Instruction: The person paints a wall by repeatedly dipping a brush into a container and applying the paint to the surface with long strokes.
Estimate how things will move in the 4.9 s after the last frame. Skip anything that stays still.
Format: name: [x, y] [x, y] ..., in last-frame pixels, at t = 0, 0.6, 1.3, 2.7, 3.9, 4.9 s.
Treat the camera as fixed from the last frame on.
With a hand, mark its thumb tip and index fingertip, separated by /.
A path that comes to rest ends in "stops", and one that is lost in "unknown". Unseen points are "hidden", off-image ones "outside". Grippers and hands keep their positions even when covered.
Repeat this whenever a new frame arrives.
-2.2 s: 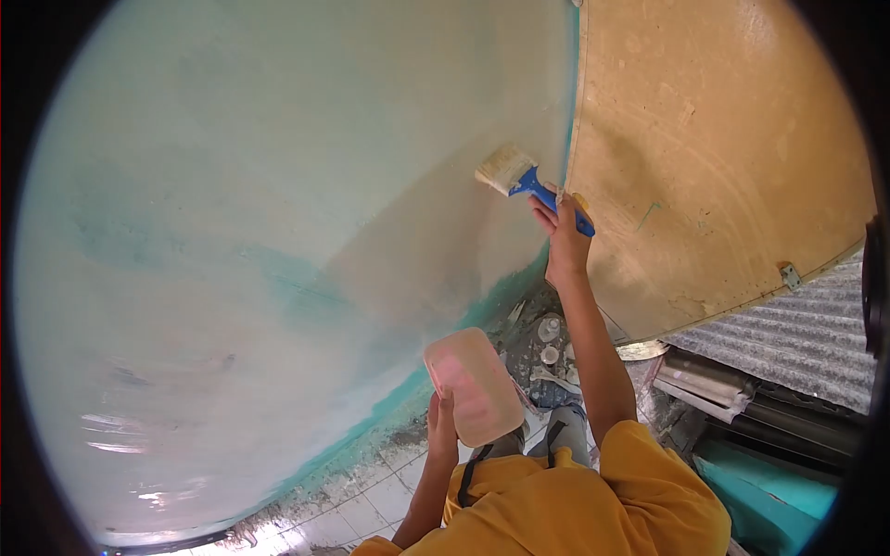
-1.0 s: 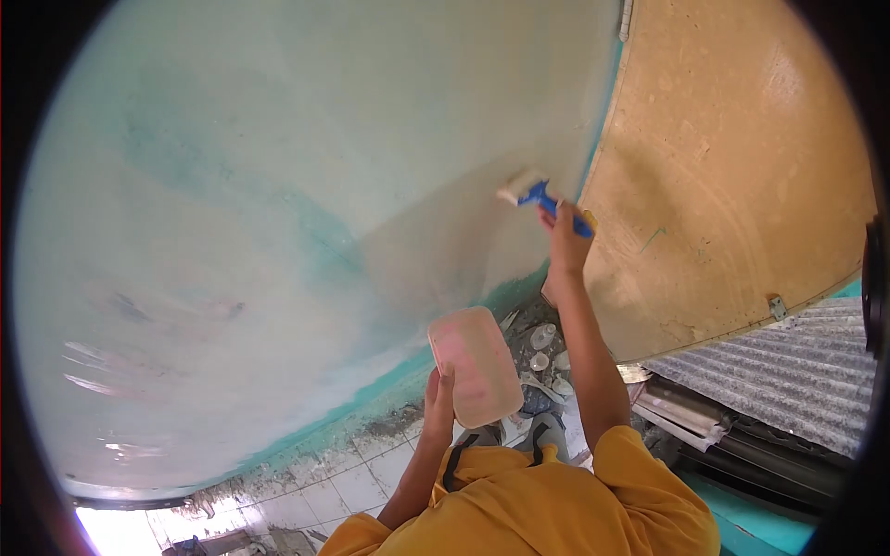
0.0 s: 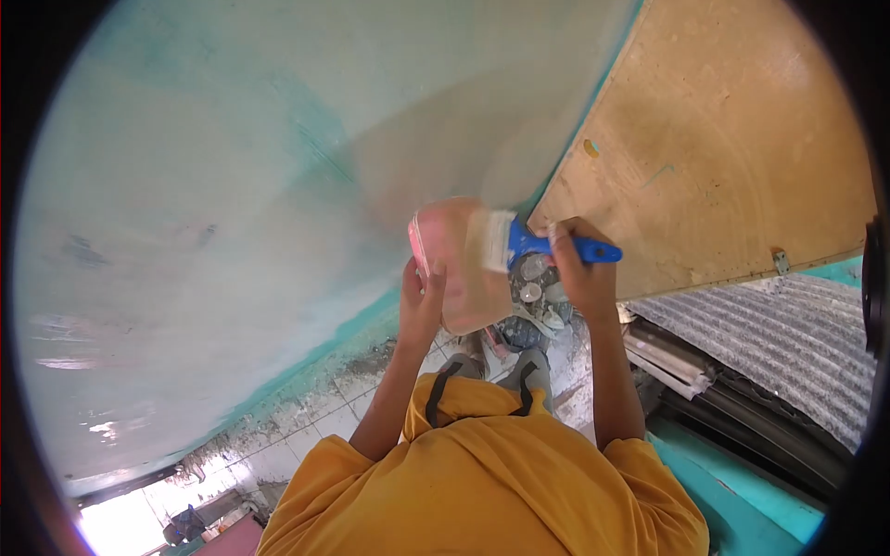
blue-handled paintbrush: [528, 243] [519, 286] [568, 278] [557, 148] [520, 186] [564, 142]
pink plastic paint container: [460, 264] [463, 275] [493, 281] [485, 324] [467, 328] [474, 321]
left hand: [438, 263]/[426, 259] [448, 273]/[428, 267] [472, 277]/[458, 270] [466, 325]/[465, 318] [447, 328]/[448, 324] [454, 321]/[456, 318]
right hand: [553, 227]/[545, 235] [531, 277]/[542, 288] [585, 263]/[593, 283] [580, 167]/[566, 159] [532, 189]/[524, 187] [585, 159]/[572, 151]

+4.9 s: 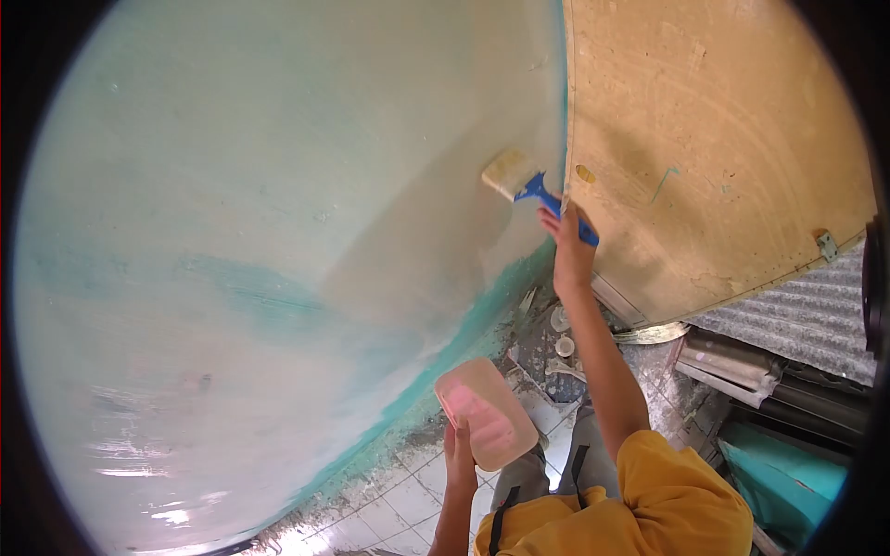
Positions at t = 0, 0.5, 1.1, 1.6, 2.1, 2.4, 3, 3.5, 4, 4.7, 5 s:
blue-handled paintbrush: [537, 190] [545, 208] [547, 222] [542, 199] [547, 153] [548, 213] [547, 188] [545, 157] [522, 263] [508, 266] [511, 277]
pink plastic paint container: [485, 413] [497, 402] [499, 403] [495, 406] [500, 399] [502, 395] [504, 396] [494, 409] [486, 420] [465, 429] [462, 431]
left hand: [460, 420]/[469, 410] [470, 408]/[477, 400] [473, 407]/[482, 399] [469, 412]/[475, 401] [476, 405]/[481, 397] stops
right hand: [566, 203]/[550, 196] [559, 209]/[550, 209] [561, 217]/[551, 217] [565, 203]/[553, 199] [579, 163]/[561, 159] [565, 215]/[555, 213] [574, 196]/[559, 190] [575, 164]/[559, 160] [541, 267]/[531, 264] [529, 272]/[519, 267] [524, 279]/[518, 276]

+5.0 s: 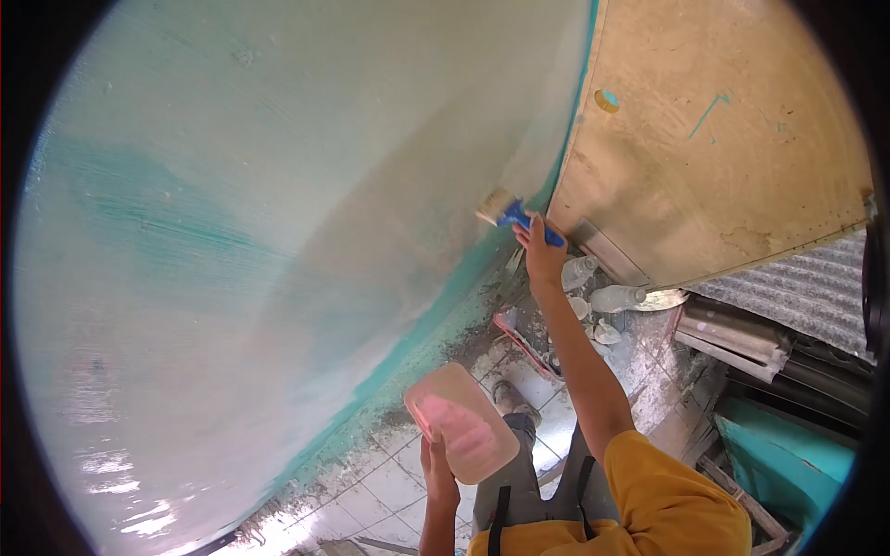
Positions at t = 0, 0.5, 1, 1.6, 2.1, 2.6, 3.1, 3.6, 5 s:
blue-handled paintbrush: [517, 217] [514, 232] [524, 191] [570, 266] [670, 446] [626, 515] [744, 469] [773, 222] [576, 118]
pink plastic paint container: [462, 423] [472, 417] [482, 411] [477, 405] [537, 406] [543, 476] [581, 425] [650, 336] [523, 350]
right hand: [536, 218]/[526, 216] [530, 230]/[521, 228] [554, 205]/[538, 197] [601, 272]/[590, 276] [716, 423]/[700, 440] [650, 502]/[661, 509] [790, 446]/[775, 465] [806, 211]/[785, 225] [606, 139]/[588, 137]

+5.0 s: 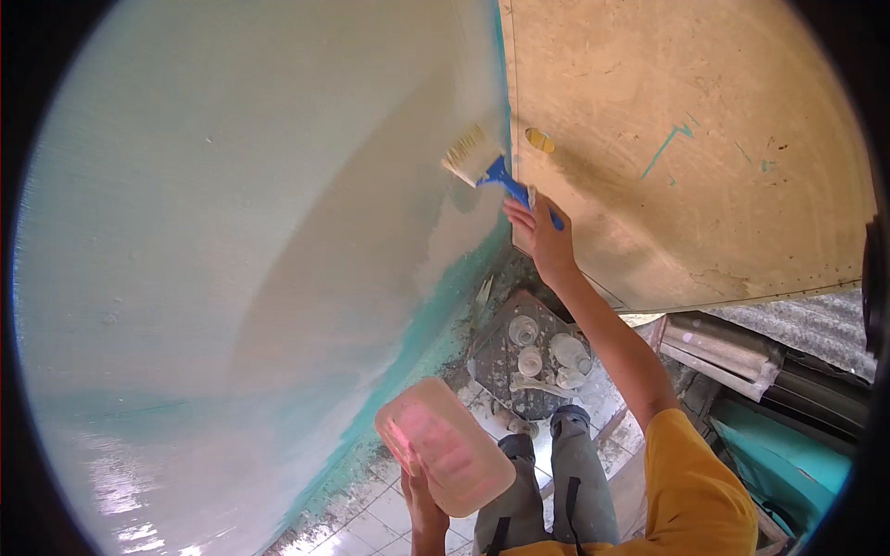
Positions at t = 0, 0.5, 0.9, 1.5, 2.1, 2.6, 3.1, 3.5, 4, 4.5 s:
blue-handled paintbrush: [499, 174] [496, 166] [501, 219] [486, 207] [488, 82] [521, 199] [514, 104] [522, 142] [523, 192] [523, 105]
pink plastic paint container: [444, 446] [447, 454] [440, 454] [431, 459] [425, 467] [420, 471] [435, 461] [451, 451] hidden hidden
left hand: [411, 460]/[425, 433] [411, 470]/[424, 440] [408, 472]/[421, 443] [395, 478]/[408, 447] [387, 489]/[398, 450] [387, 492]/[397, 453] [400, 484]/[412, 446] [413, 472]/[422, 437] unknown
right hand: [536, 195]/[517, 192] [542, 178]/[515, 172] [527, 223]/[511, 223] [523, 218]/[502, 213] [559, 83]/[520, 92] [544, 193]/[531, 199] [571, 117]/[540, 119] [561, 134]/[538, 143] [552, 178]/[537, 184] [577, 118]/[549, 120]

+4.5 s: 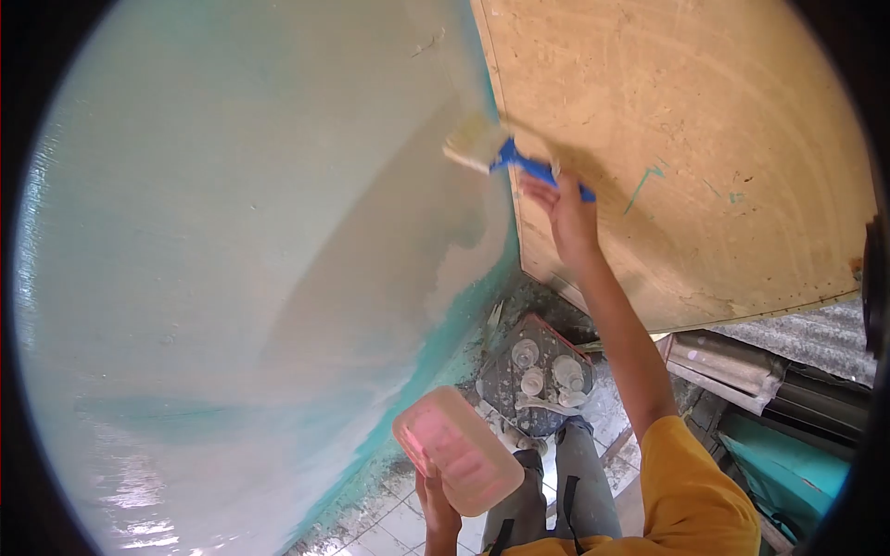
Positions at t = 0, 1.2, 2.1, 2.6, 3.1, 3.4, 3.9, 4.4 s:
blue-handled paintbrush: [512, 156] [517, 230] [501, 138] [508, 112] hidden [463, 38] hidden [555, 153]
pink plastic paint container: hidden [467, 441] [466, 452] [430, 489] [438, 519] [436, 514] [438, 496] [429, 455]
right hand: [559, 165]/[536, 167] [538, 227]/[525, 231] [540, 127]/[516, 134] [560, 109]/[534, 114] unknown

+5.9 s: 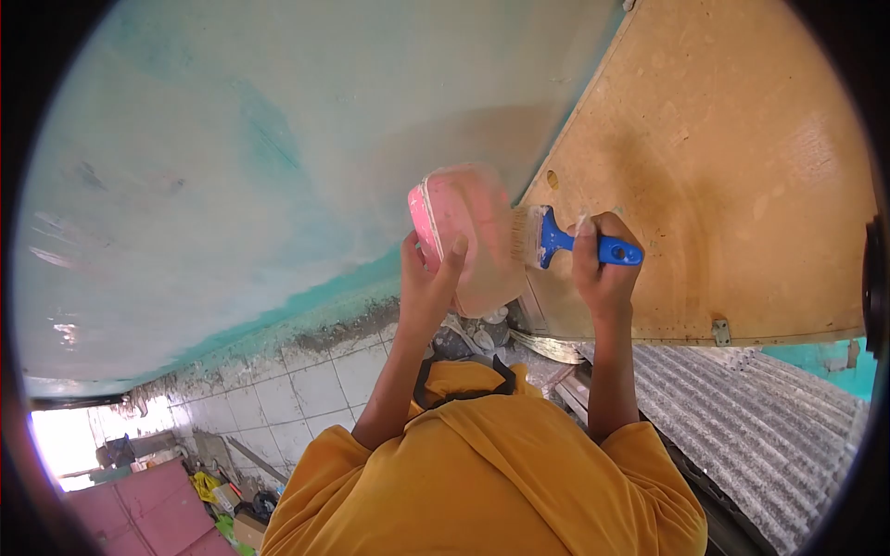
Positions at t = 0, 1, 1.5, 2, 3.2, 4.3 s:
blue-handled paintbrush: [559, 240] hidden hidden outside outside outside
pink plastic paint container: [466, 240] [373, 229] [369, 238] [367, 243] [401, 258] [402, 261]
left hand: [461, 240]/[427, 233] [332, 223]/[350, 223] [329, 240]/[351, 238] [328, 247]/[346, 248] [368, 259]/[378, 259] [366, 260]/[381, 261]

